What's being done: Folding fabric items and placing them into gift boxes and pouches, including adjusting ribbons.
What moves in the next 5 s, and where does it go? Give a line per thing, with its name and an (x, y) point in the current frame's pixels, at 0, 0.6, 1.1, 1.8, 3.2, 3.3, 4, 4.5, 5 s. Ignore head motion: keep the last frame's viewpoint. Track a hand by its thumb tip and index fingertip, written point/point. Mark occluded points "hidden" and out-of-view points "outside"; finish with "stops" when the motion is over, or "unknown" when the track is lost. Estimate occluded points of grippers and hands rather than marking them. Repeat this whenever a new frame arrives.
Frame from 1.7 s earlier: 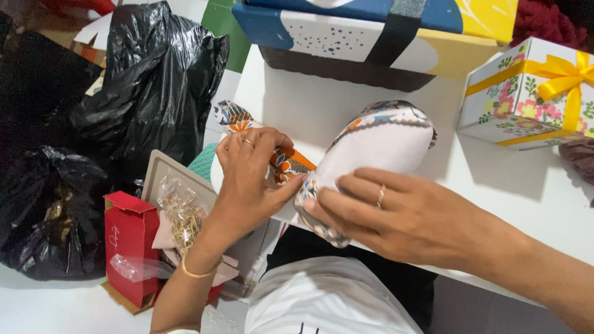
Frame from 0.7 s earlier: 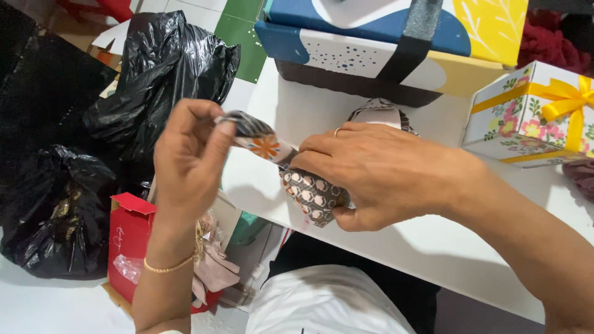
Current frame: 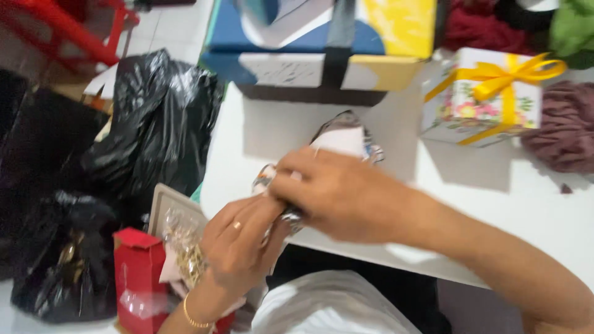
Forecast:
patterned and pale pink rolled fabric: (325, 162) (314, 170) (294, 175) (281, 187) (281, 191) (288, 192) (289, 187) stops
left hand: (285, 215)/(280, 205) (288, 228)/(292, 183) (295, 240)/(289, 203) (292, 251)/(288, 229) (299, 228)/(277, 215) (293, 224)/(282, 220) (288, 213)/(283, 216) (289, 210)/(284, 214) (292, 206)/(286, 213)
right hand: (291, 208)/(281, 192) (325, 219)/(306, 213) (335, 215)/(320, 210) (321, 244)/(316, 235) (303, 259)/(305, 234) (301, 262)/(306, 235) (310, 239)/(307, 236) (315, 249)/(314, 235) (320, 237)/(315, 234)

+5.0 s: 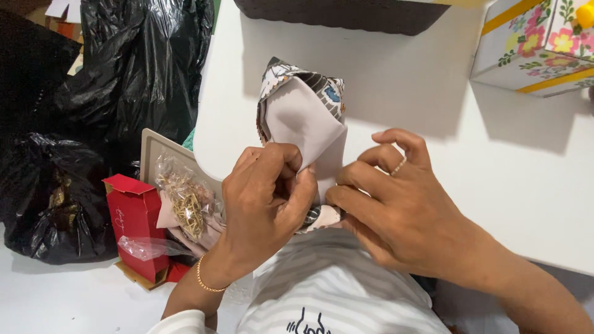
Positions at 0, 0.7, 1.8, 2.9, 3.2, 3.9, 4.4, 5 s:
patterned and pale pink rolled fabric: (306, 139) (311, 119) (548, 158) (452, 160) (383, 138) (495, 176) (483, 172) (475, 165)
left hand: (304, 165)/(298, 175) (243, 114)/(244, 105) (365, 118)/(364, 106) (360, 139)/(362, 117) (305, 130)/(302, 94) (414, 243)/(419, 221) (359, 155)/(379, 133) (366, 156)/(354, 120)
right hand: (339, 204)/(333, 200) (351, 192)/(347, 144) outside (586, 195)/(544, 167) (512, 187)/(507, 141) (470, 242)/(500, 225) outside outside

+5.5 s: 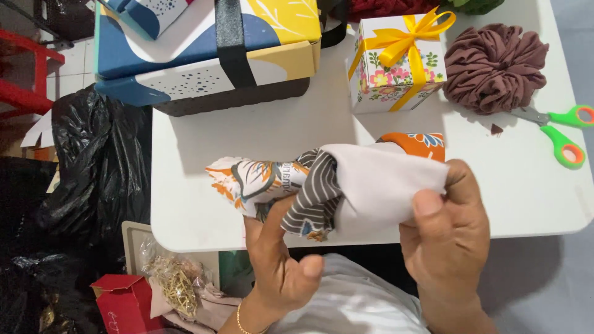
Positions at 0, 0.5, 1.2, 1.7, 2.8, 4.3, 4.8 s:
patterned and pale pink rolled fabric: (339, 186) (370, 182) (398, 202) (404, 190) (360, 190) (343, 185) (354, 176)
left hand: (316, 257)/(311, 202) (274, 193)/(277, 182) (351, 226)/(346, 185) (334, 182)/(347, 170) (304, 190)/(300, 185) (351, 223)/(347, 127) (347, 212)/(341, 139)
right hand: (423, 195)/(430, 184) (491, 164)/(490, 160) (462, 218)/(456, 175) (481, 208)/(469, 202) (383, 234)/(399, 153) (355, 223)/(352, 139) (422, 175)/(419, 156)

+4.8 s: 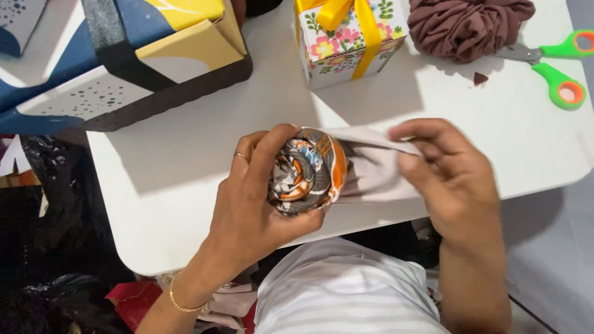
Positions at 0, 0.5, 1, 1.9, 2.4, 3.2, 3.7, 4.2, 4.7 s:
patterned and pale pink rolled fabric: (320, 170) (351, 165) (356, 159) (305, 162) (292, 160) (311, 168) (302, 175) (290, 170) (290, 168)
left hand: (319, 211)/(296, 130) (349, 204)/(335, 122) (365, 206)/(354, 108) (261, 162)/(251, 158) (243, 161)/(217, 136) (267, 219)/(287, 210) (247, 164)/(219, 119) (245, 161)/(238, 133) (247, 182)/(242, 168)
right hand: (397, 156)/(393, 132) (390, 138)/(388, 118) (387, 138)/(374, 110) (315, 184)/(300, 163) (332, 205)/(293, 130) (293, 107)/(285, 96) (272, 103)/(270, 91) (317, 214)/(291, 168) (336, 198)/(300, 145)

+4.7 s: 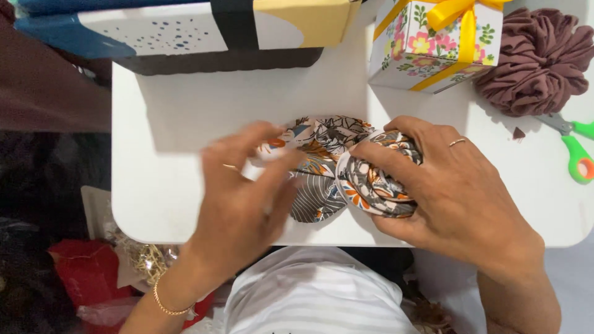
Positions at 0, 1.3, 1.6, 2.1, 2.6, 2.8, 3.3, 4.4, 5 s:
patterned and pale pink rolled fabric: (343, 169) (348, 176) (369, 172) (380, 163) (383, 172) (378, 170) (356, 167) (348, 162) (347, 170)
left hand: (295, 172)/(300, 156) (320, 173)/(318, 167) (311, 174)/(314, 152) (361, 189)/(346, 176) (365, 177)/(358, 157) (366, 189)/(360, 164) (347, 220)/(357, 212) (364, 199)/(343, 201) (349, 242)/(355, 225)
right hand: (374, 210)/(359, 148) (380, 213)/(390, 170) (427, 203)/(443, 144) (450, 185)/(462, 122) (389, 196)/(405, 140) (384, 190)/(401, 135) (383, 183)/(400, 128) (364, 188)/(383, 137) (357, 207)/(360, 154)

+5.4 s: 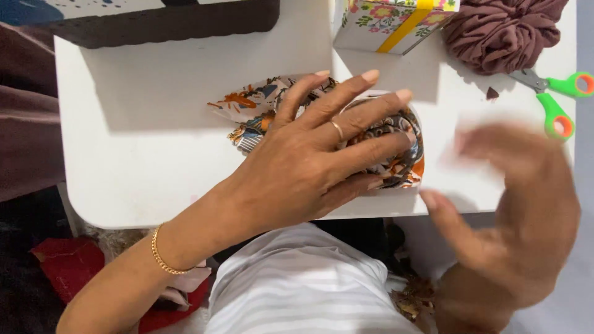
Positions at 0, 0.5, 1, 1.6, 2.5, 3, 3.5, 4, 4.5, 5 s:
patterned and pale pink rolled fabric: (339, 130) (349, 129) (368, 131) (350, 124) (311, 118) (316, 120) (284, 103) (305, 113) (319, 114) (325, 133)
left hand: (384, 171)/(401, 142) (371, 173)/(387, 140) (371, 171)/(392, 149) (392, 168)/(411, 167) (376, 175)/(390, 152) (357, 165)/(373, 158) (357, 174)/(376, 159) (358, 161)/(373, 152) (274, 124)/(284, 93) (253, 116)/(264, 110)
right hand: (414, 194)/(445, 147) (392, 192)/(381, 185) (473, 147)/(456, 131) (410, 86)/(398, 76) (318, 113)/(318, 98) (337, 97)/(348, 85) (271, 123)/(295, 148) (311, 103)/(305, 93) (352, 223)/(341, 153) (365, 205)/(358, 185)

